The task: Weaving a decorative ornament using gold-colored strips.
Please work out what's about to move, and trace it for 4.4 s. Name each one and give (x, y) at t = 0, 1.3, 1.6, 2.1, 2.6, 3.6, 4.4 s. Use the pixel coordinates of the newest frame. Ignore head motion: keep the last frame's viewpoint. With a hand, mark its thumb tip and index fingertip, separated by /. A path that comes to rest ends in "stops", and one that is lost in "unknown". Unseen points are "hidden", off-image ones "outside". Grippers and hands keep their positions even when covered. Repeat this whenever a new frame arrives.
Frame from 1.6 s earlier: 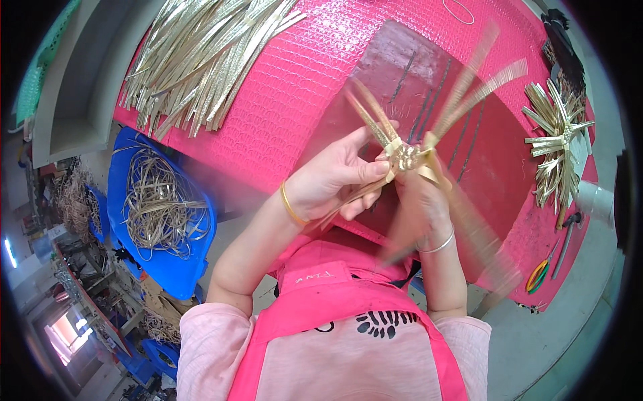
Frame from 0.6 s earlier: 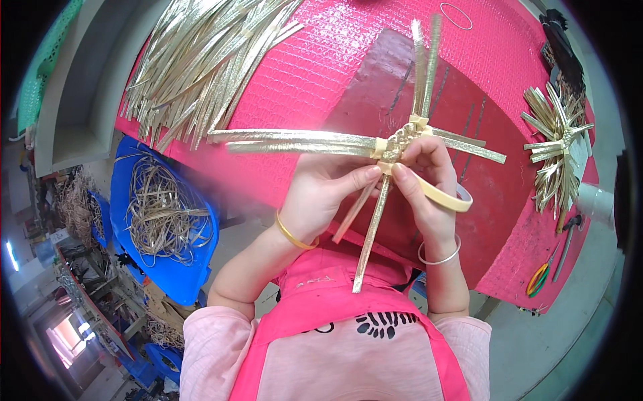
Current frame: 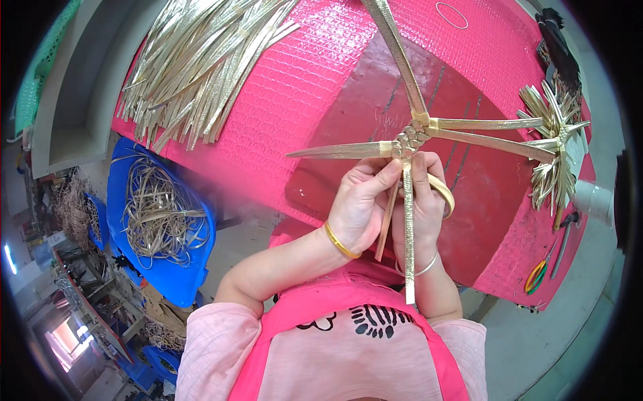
woven gold strip ornament: (410, 139) (426, 166) (423, 161) (564, 142) hidden hidden hidden
roll of yellowish tape: (439, 194) (463, 168) stops
gold strips woven into an ornament: hidden hidden hidden hidden hidden (362, 102) (378, 98)
left hand: (393, 163)/(400, 154) (406, 187)/(409, 189) (417, 186)/(413, 195) (428, 215)/(431, 209) (271, 57)/(263, 50) (256, 33)/(245, 30) (369, 85)/(379, 83)
right hand: (420, 158)/(412, 168) (422, 175)/(409, 173) (423, 167)/(420, 170) (578, 148)/(572, 143) (502, 123)/(499, 111) (361, 84)/(358, 96) (413, 101)/(405, 93)

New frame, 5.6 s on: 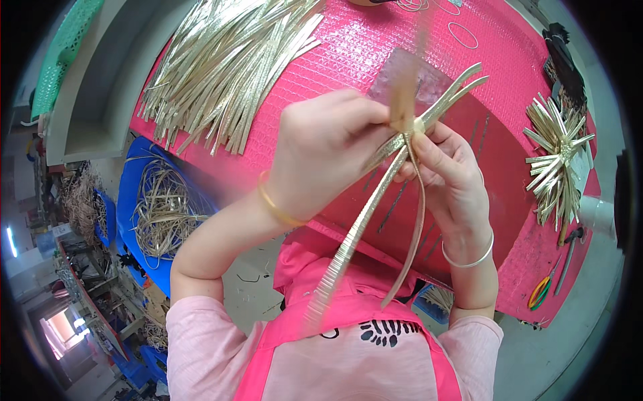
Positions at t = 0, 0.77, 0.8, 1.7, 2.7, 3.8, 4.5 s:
gold strips woven into an ornament: (410, 130) (392, 109) (394, 110) (405, 112) (385, 113) (390, 96) (404, 110)
left hand: (393, 135)/(397, 117) (383, 120)/(371, 113) (381, 121)/(369, 113) (402, 121)/(396, 126) (369, 128)/(371, 120) (379, 105)/(383, 115) (396, 124)/(392, 132)
right hand: (426, 136)/(404, 128) (399, 122)/(397, 117) (398, 122)/(398, 117) (417, 127)/(416, 124) (391, 127)/(393, 118) (393, 120)/(399, 109) (406, 122)/(409, 102)

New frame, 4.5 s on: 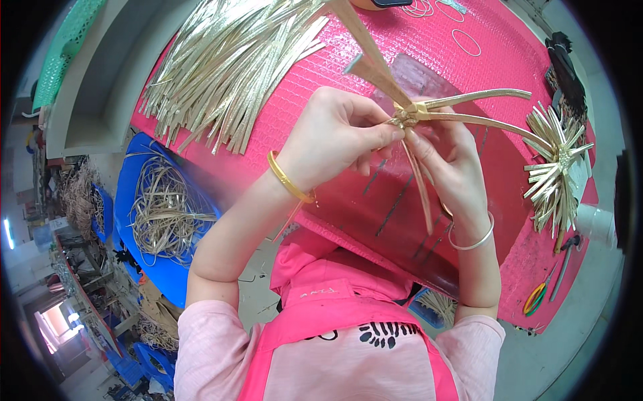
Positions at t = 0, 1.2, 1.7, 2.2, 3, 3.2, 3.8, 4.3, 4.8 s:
gold strips woven into an ornament: (407, 116) (408, 125) (410, 125) (413, 121) (418, 114) (424, 107) (422, 129) (410, 121) (401, 120)
left hand: (399, 130)/(394, 138) (398, 134)/(394, 131) (384, 132)/(388, 124) (391, 149)/(395, 135) (408, 125)/(410, 116) (415, 118)/(420, 114) (404, 155)/(406, 148) (391, 132)/(390, 127) (385, 136)/(384, 131)
right hand: (408, 128)/(412, 109) (409, 139)/(409, 126) (415, 143)/(408, 140) (420, 140)/(409, 134) (430, 124)/(420, 114) (436, 125)/(424, 113) (437, 112)/(416, 128) (409, 137)/(406, 132) (402, 141)/(401, 133)

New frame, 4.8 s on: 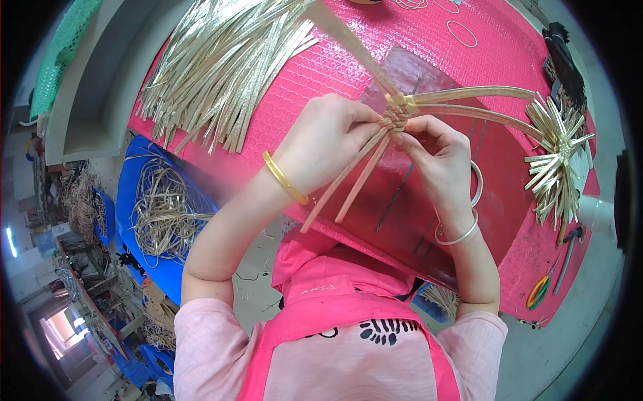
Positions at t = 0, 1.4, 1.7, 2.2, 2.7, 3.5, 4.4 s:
roll of yellowish tape: (470, 184) (470, 184) (470, 184) (470, 184) (460, 181) (471, 187) (456, 208)
gold strips woven into an ornament: (397, 114) (421, 103) (414, 107) (413, 115) (405, 133) (424, 184) (413, 132)
left hand: (380, 131)/(379, 126) (411, 93)/(406, 91) (408, 125)/(403, 133) (403, 142)/(400, 139) (394, 158)/(395, 159) (408, 204)/(415, 202) (405, 156)/(411, 156)
right hand: (398, 136)/(397, 127) (426, 118)/(423, 111) (423, 127)/(419, 125) (419, 122)/(407, 128) (438, 196)/(454, 195) (440, 177)/(461, 169) (412, 180)/(413, 186)

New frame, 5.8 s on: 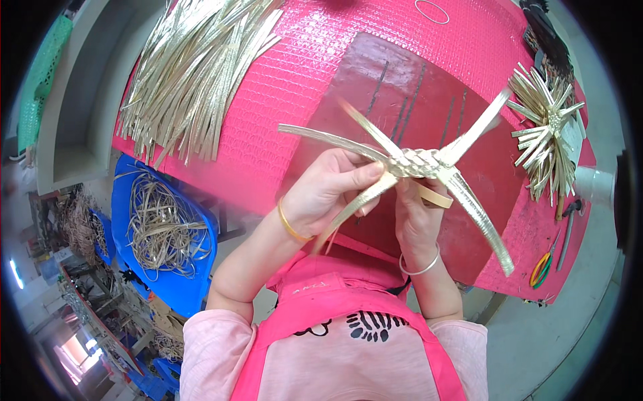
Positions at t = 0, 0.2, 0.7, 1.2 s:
roll of yellowish tape: (432, 195) (436, 189) (430, 191) (467, 207)
gold strips woven into an ornament: (416, 163) (405, 152) (370, 130) (365, 111)
left hand: (378, 164)/(392, 167) (382, 153)/(382, 149) (367, 152)/(377, 145) (379, 116)/(381, 84)
right hand: (398, 181)/(402, 159) (395, 160)/(401, 158) (395, 157)/(393, 164) (489, 188)/(478, 130)

